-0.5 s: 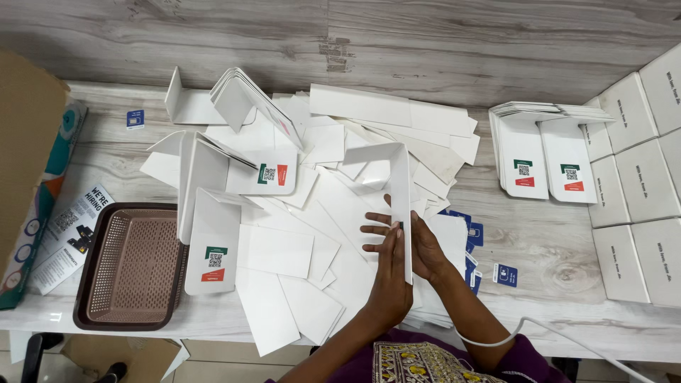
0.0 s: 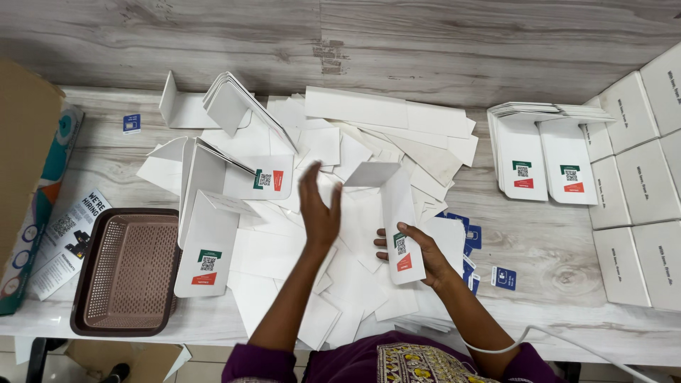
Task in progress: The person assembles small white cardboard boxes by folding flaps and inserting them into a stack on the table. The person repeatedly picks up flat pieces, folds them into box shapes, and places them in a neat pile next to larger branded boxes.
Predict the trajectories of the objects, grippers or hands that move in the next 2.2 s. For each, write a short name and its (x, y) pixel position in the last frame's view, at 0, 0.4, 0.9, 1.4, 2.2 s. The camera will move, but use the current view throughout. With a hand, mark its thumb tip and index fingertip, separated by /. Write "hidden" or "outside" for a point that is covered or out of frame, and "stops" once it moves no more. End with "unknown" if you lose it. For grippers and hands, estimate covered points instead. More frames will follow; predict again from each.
white folded QR code stand: (399, 218) (390, 219) (394, 221) (394, 188) (400, 165)
white folded QR code stand: (250, 111) (246, 111) (268, 141) (396, 260) (393, 226)
left hand: (338, 186)/(317, 166) (291, 146)/(265, 131) (314, 195)/(287, 170) (415, 322)/(426, 300) (362, 236)/(366, 230)
right hand: (402, 225)/(383, 233) (394, 231)/(385, 226) (399, 223)/(384, 228) (416, 230)/(376, 233) (397, 261)/(385, 246)

